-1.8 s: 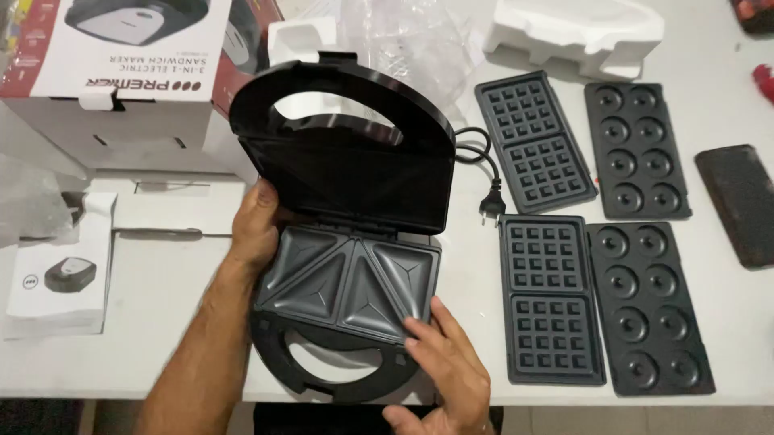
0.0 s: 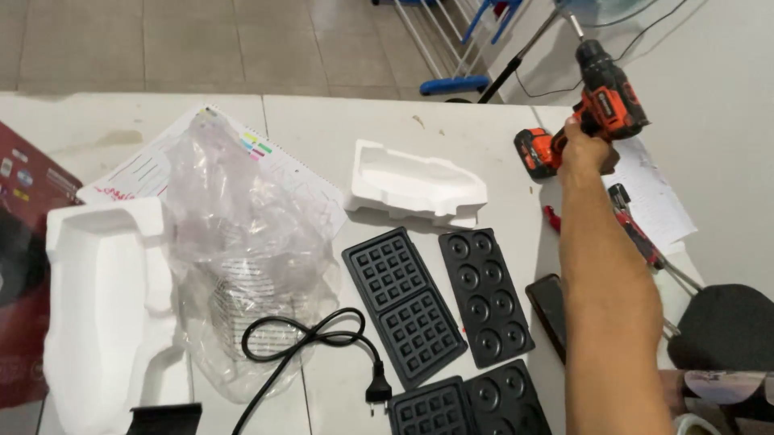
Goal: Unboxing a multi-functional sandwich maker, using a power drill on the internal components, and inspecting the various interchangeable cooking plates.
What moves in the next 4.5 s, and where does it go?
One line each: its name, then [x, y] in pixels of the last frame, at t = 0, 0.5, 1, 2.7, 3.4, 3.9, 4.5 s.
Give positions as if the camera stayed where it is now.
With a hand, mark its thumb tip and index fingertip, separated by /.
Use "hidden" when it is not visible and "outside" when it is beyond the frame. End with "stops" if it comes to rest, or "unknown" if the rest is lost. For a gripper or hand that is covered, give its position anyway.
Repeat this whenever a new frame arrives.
black and silver sandwich maker: [166, 422] outside outside outside outside outside outside
orange and black cordless drill: [590, 111] [618, 251] outside hidden [549, 421] outside outside
left hand: [246, 372]/[265, 351] outside/[138, 424] outside outside outside outside outside

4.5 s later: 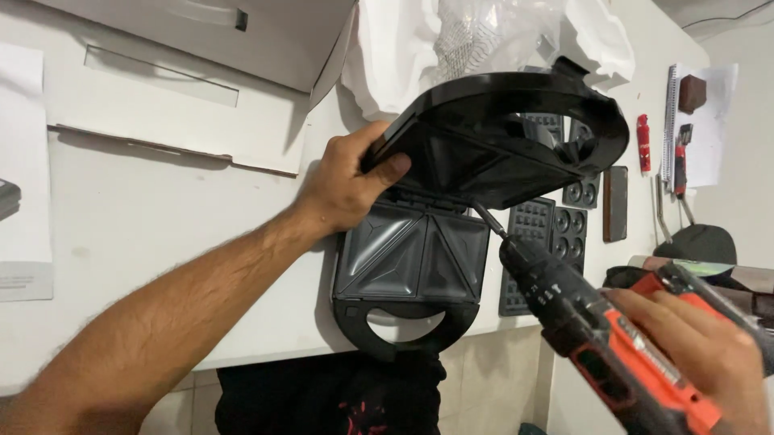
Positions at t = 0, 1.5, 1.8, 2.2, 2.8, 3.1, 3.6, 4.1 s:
black and silver sandwich maker: [438, 211] [449, 211] stops
orange and black cordless drill: [617, 344] [466, 350] stops
left hand: [409, 159]/[401, 161] [408, 161]/[395, 148] [408, 160]/[399, 144] [409, 160]/[393, 148] [414, 160]/[397, 154] [414, 160]/[400, 151] [411, 158]/[399, 147] [411, 159]/[403, 142]
right hand: [617, 348]/[604, 298] [473, 338]/[475, 318] [474, 336]/[476, 318] [480, 338]/[479, 315] [480, 339]/[475, 322] [478, 338]/[474, 318] [474, 337]/[472, 318] [471, 337]/[471, 318]

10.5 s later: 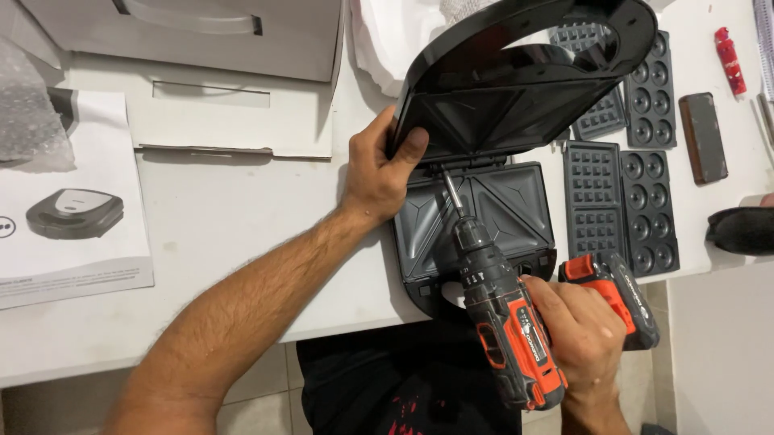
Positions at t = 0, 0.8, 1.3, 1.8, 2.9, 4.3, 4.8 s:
orange and black cordless drill: [518, 320] [515, 323] [515, 320] [506, 319] [530, 317] [524, 311] [550, 313]
left hand: [425, 130]/[400, 153] [428, 147]/[432, 128] [425, 141]/[420, 132] [425, 131]/[397, 150] [423, 130]/[400, 146] [440, 138]/[395, 143] [440, 137]/[398, 142]
right hand: [535, 292]/[523, 280] [532, 293]/[525, 279] [534, 292]/[526, 278] [526, 288]/[516, 277] [548, 292]/[539, 276] [541, 288]/[535, 275] [571, 290]/[558, 274]

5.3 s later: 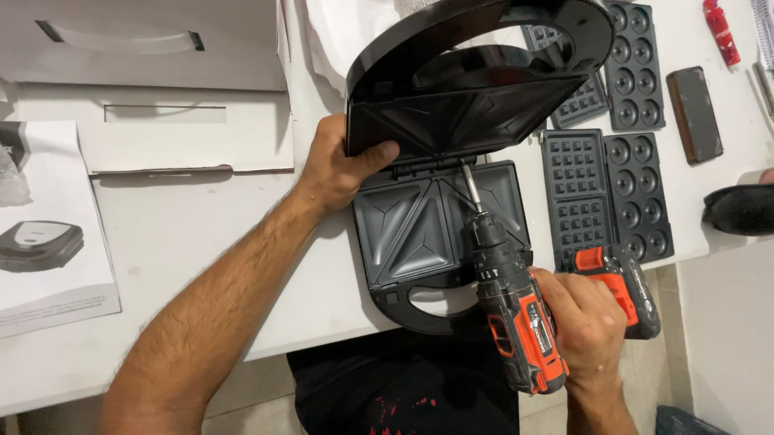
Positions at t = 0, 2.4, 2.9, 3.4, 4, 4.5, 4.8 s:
black and silver sandwich maker: [447, 166] [453, 171] [451, 173] [447, 168] [524, 208] [554, 236] [565, 246]
orange and black cordless drill: [525, 314] hidden [678, 106] [700, 237] [716, 333] [677, 321] [679, 318]
left hand: [399, 144]/[361, 153] [405, 152]/[383, 157] [409, 155]/[372, 159] [407, 156]/[378, 161] [481, 90]/[458, 30] [521, 132]/[501, 87] [530, 158]/[513, 109]

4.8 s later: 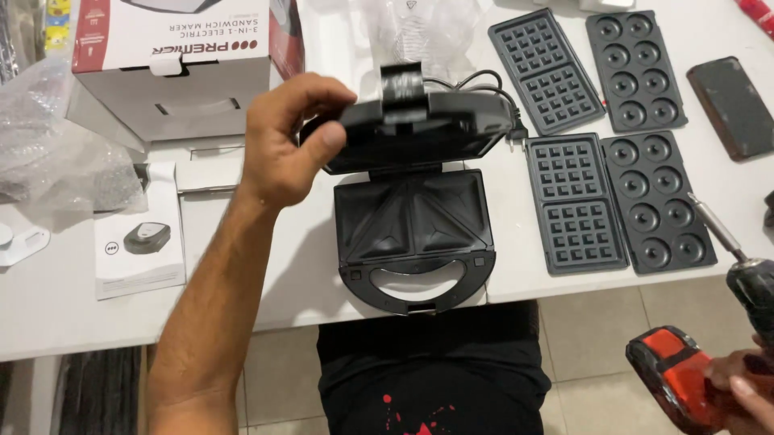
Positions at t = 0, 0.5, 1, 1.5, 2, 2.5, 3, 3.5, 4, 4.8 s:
black and silver sandwich maker: [414, 193] [420, 224] [419, 224] [449, 163] [424, 118] [414, 208] [406, 230] [405, 224] [407, 224] [404, 205]
orange and black cordless drill: [740, 338] [731, 335] outside outside [684, 3] outside [686, 44] [686, 44] [686, 44] hidden
left hand: [340, 122]/[350, 98] [397, 308]/[389, 298] [400, 319]/[396, 297] [363, 91]/[368, 78] [343, 35]/[345, 31] [371, 240]/[375, 199] [390, 316]/[398, 302] [427, 325]/[424, 293] [420, 306]/[421, 301] [369, 269]/[318, 218]
right hand: [731, 377]/[731, 369] [717, 373]/[718, 358] outside outside outside [706, 134]/[757, 72] [469, 288]/[499, 243] [462, 290]/[495, 235] [463, 289]/[491, 235] [452, 246]/[484, 187]

